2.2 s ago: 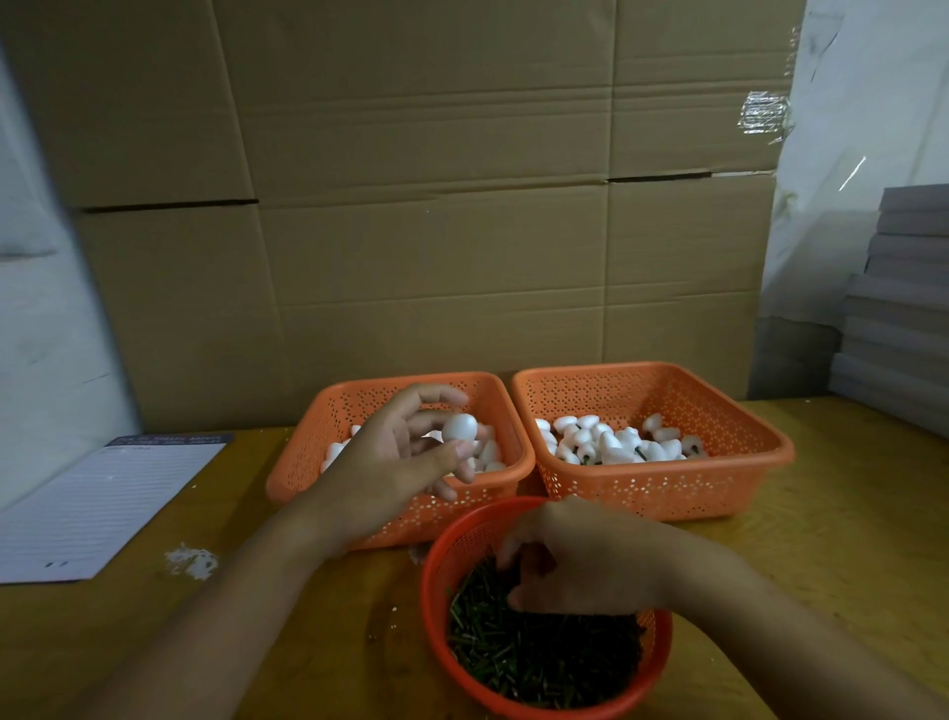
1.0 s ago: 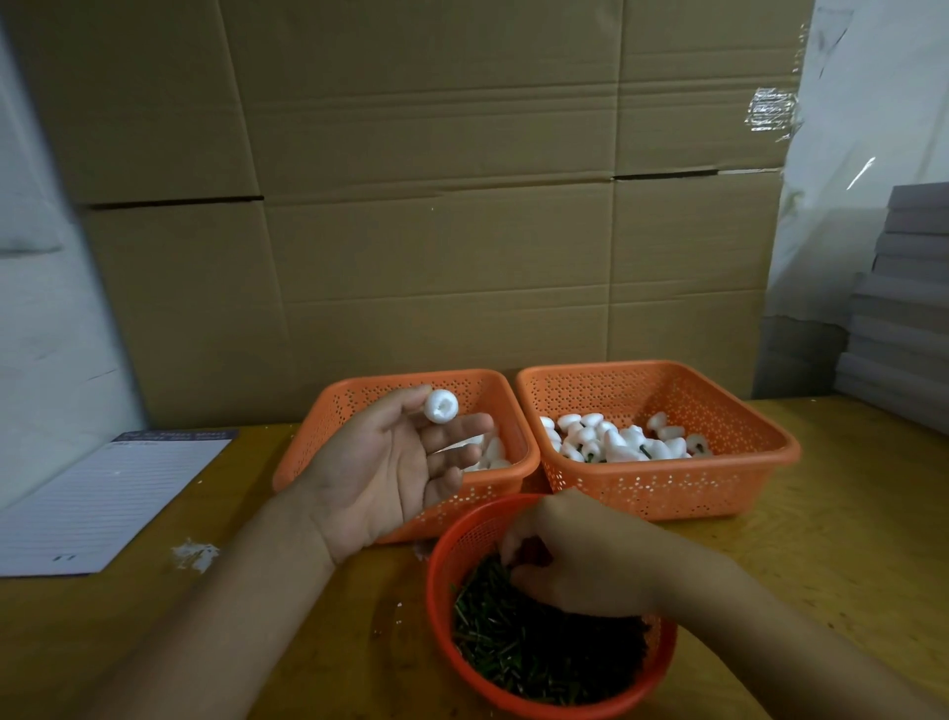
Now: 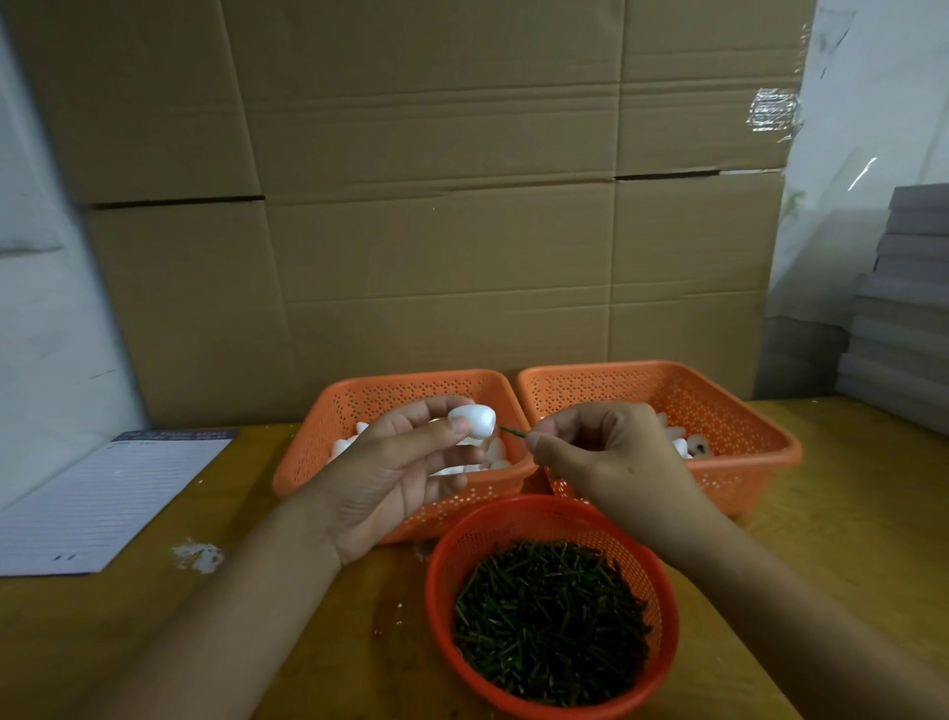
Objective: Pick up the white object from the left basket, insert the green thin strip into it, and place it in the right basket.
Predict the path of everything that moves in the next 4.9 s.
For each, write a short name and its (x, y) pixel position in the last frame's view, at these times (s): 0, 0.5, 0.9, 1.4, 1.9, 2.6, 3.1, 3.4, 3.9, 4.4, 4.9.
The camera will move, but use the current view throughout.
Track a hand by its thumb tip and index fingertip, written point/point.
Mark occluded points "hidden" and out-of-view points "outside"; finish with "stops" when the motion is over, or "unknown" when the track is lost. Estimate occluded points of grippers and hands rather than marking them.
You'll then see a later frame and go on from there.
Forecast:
white egg-shaped foam bud: (473, 420) (486, 432) (489, 434) (491, 435) (494, 434) (504, 437) (503, 434) (502, 429) (500, 435) (520, 411) (522, 404)
left hand: (473, 424)/(486, 407) (484, 438)/(496, 412) (486, 438)/(501, 417) (487, 443)/(502, 423) (495, 446)/(497, 413) (511, 454)/(507, 423) (494, 446)/(513, 422) (496, 443)/(511, 416) (509, 453)/(506, 418) (454, 422)/(472, 416) (451, 430)/(461, 412)
right hand: (528, 435)/(531, 456) (530, 438)/(531, 452) (526, 441)/(527, 460) (517, 435)/(518, 467) (512, 446)/(507, 470) (489, 471)/(498, 488) (495, 471)/(494, 494) (493, 462)/(497, 486) (491, 467)/(495, 483) (517, 441)/(508, 473) (520, 436)/(521, 462)

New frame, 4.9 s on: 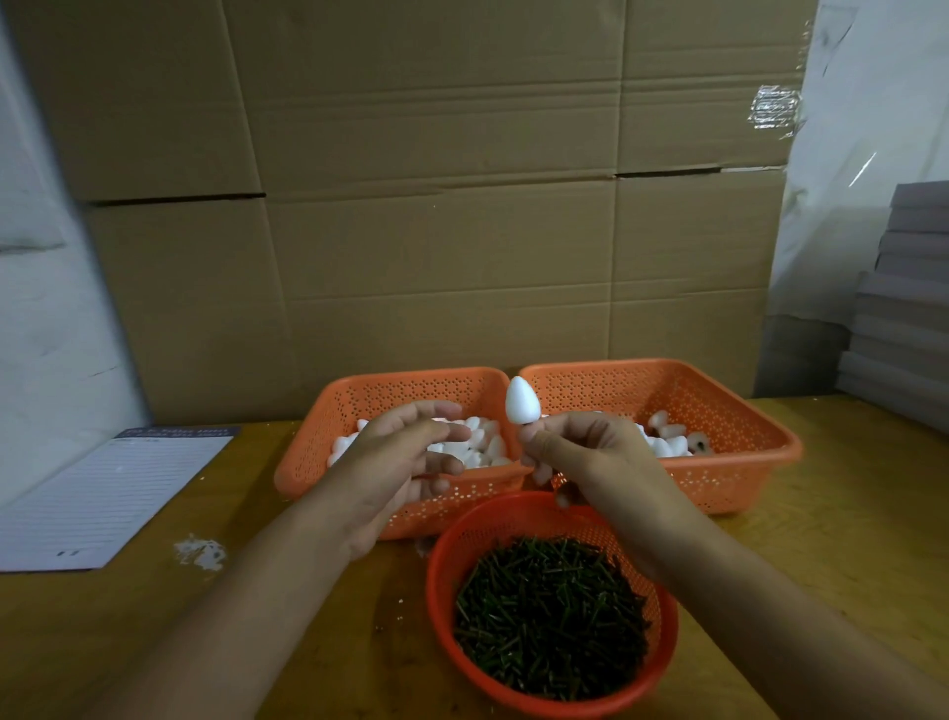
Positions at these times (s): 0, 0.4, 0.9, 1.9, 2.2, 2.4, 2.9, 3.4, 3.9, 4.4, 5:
white egg-shaped foam bud: (522, 401) (666, 385) hidden hidden hidden hidden hidden hidden hidden hidden hidden
white egg-shaped foam bud: hidden hidden hidden (458, 399) (462, 393) (464, 412) (465, 420) (478, 422) (478, 409) (465, 410) (472, 414)
left hand: (452, 427)/(461, 409) (372, 399)/(387, 385) (410, 439)/(416, 430) (461, 409)/(471, 379) (461, 392)/(479, 388) (461, 402)/(486, 410) (464, 410)/(493, 422) (491, 443)/(492, 418) (485, 419)/(492, 399) (466, 402)/(493, 410) (473, 409)/(489, 414)
right hand: (520, 433)/(522, 458) (657, 389)/(659, 427) (518, 563)/(503, 545) (513, 609)/(479, 566) (516, 589)/(485, 547) (517, 582)/(490, 547) (548, 553)/(510, 552) (559, 562)/(504, 548) (547, 548)/(495, 530) (540, 540)/(506, 537) (512, 478)/(493, 481)

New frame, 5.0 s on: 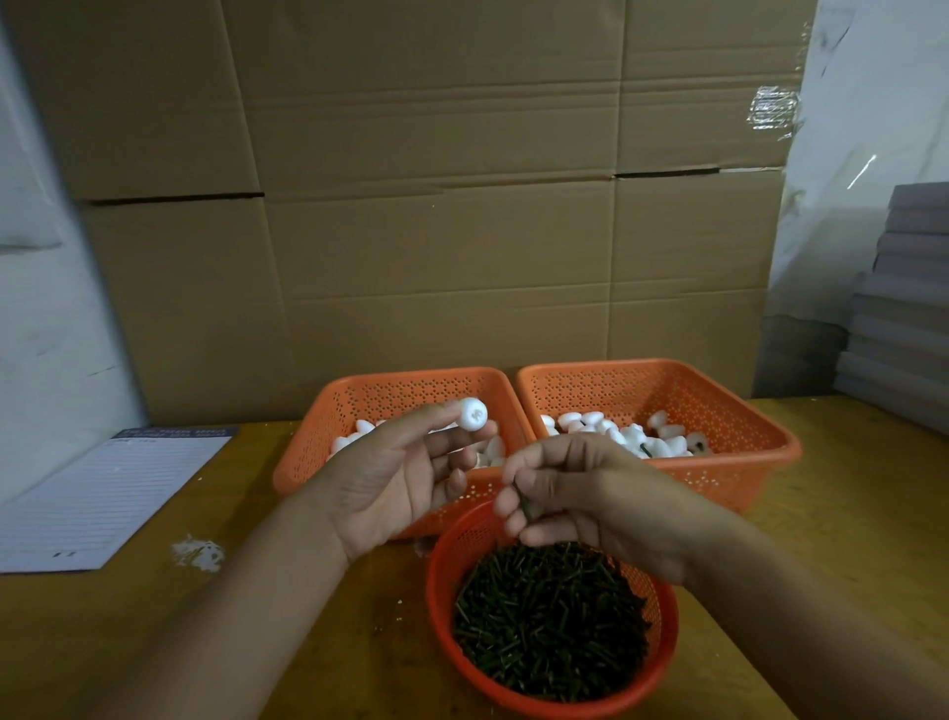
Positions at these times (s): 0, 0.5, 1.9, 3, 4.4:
white egg-shaped foam bud: (472, 414) (474, 417) (498, 436) (509, 427) (502, 426)
thin green stem: (525, 506) (534, 445) hidden hidden hidden
left hand: (473, 410)/(489, 415) (479, 411)/(491, 412) (507, 454)/(502, 424) (514, 439)/(506, 411) (515, 449)/(509, 409)
right hand: (512, 479)/(493, 483) (544, 422)/(546, 428) (521, 430)/(515, 445) (500, 456)/(505, 475) (498, 449)/(498, 474)

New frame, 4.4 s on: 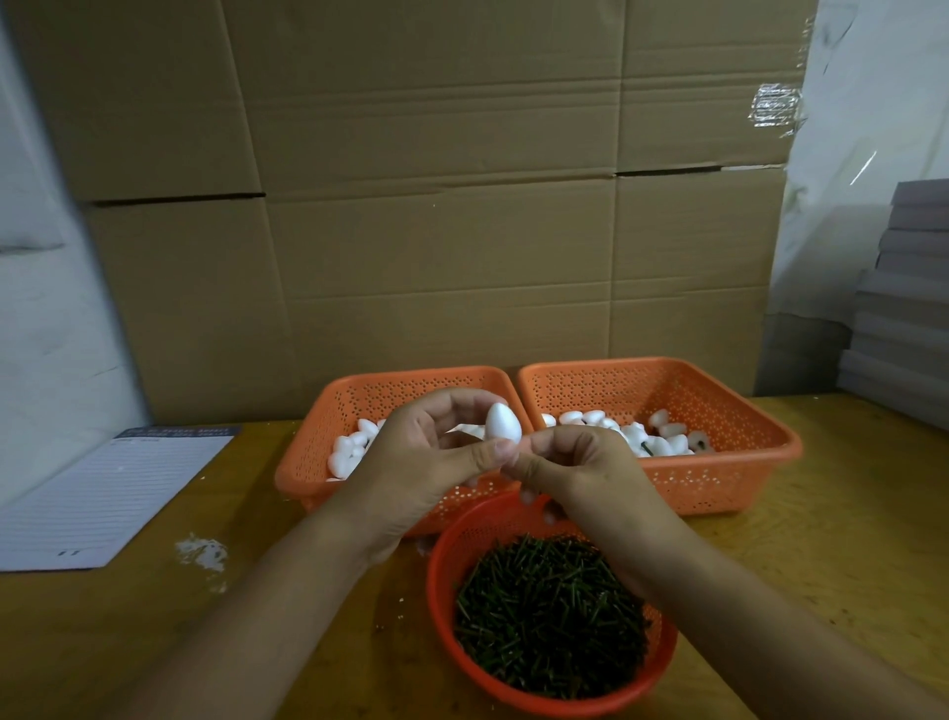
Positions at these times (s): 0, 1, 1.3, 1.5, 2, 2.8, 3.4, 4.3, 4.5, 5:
white egg-shaped foam bud: (503, 425) (500, 414) (554, 390) (632, 385) hidden hidden hidden hidden hidden hidden
thin green stem: hidden hidden (565, 409) (639, 400) hidden hidden hidden hidden hidden hidden
white egg-shaped foam bud: hidden hidden hidden hidden hidden hidden (437, 408) (482, 442) (470, 431) (481, 431)
left hand: (515, 448)/(510, 408) (510, 435)/(505, 405) (456, 390)/(453, 375) (381, 397)/(392, 380) (361, 415)/(374, 398) (387, 472)/(394, 468) (445, 415)/(444, 399) (495, 447)/(498, 422) (482, 444)/(478, 423) (485, 435)/(499, 418)
right hand: (499, 447)/(499, 473) (504, 445)/(497, 465) (569, 412)/(562, 438) (643, 401)/(653, 439) (545, 492)/(537, 490) (547, 650)/(499, 581) (538, 637)/(499, 573) (538, 636)/(493, 569) (539, 637)/(494, 570) (535, 622)/(494, 574)

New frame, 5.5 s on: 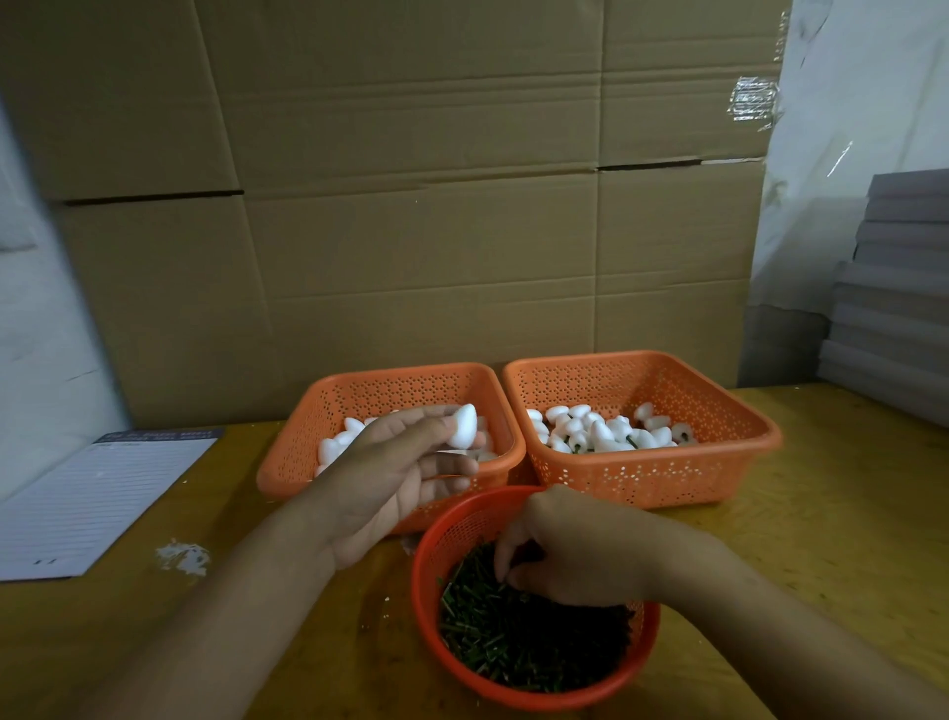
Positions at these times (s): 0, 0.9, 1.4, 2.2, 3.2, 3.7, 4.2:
white egg-shaped foam bud: (463, 426) (457, 421) (461, 427) (479, 433) stops
left hand: (458, 423)/(477, 416) (456, 417)/(469, 409) (457, 425)/(470, 409) (476, 435)/(478, 416) (480, 425)/(475, 404) (488, 440)/(489, 411) (483, 441)/(498, 416)
right hand: (511, 566)/(488, 573) (484, 500)/(475, 508) (516, 433)/(505, 426) (511, 431)/(504, 440) (481, 465)/(476, 482) (480, 460)/(480, 480) (479, 462)/(472, 489)

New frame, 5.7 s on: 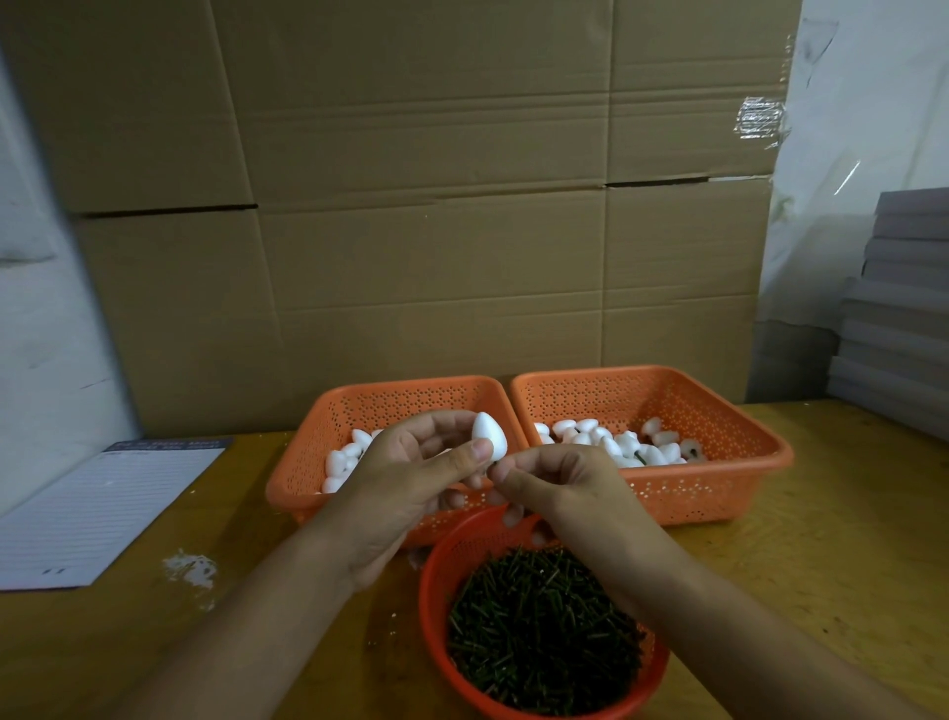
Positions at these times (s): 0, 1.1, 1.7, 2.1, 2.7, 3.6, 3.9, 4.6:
white egg-shaped foam bud: (488, 436) (611, 384) hidden hidden hidden hidden hidden hidden
white egg-shaped foam bud: hidden hidden hidden hidden (450, 450) (456, 421) (450, 420) (459, 429)
left hand: (489, 449)/(492, 423) (404, 421)/(414, 404) (392, 432)/(404, 421) (453, 453)/(465, 435) (461, 450)/(467, 449) (462, 402)/(474, 397) (444, 394)/(464, 419) (479, 447)/(472, 410)
right hand: (496, 469)/(487, 487) (607, 411)/(599, 423) (505, 574)/(488, 551) (507, 658)/(472, 610) (509, 658)/(472, 611) (510, 655)/(474, 606) (505, 634)/(475, 608) (511, 632)/(476, 607)

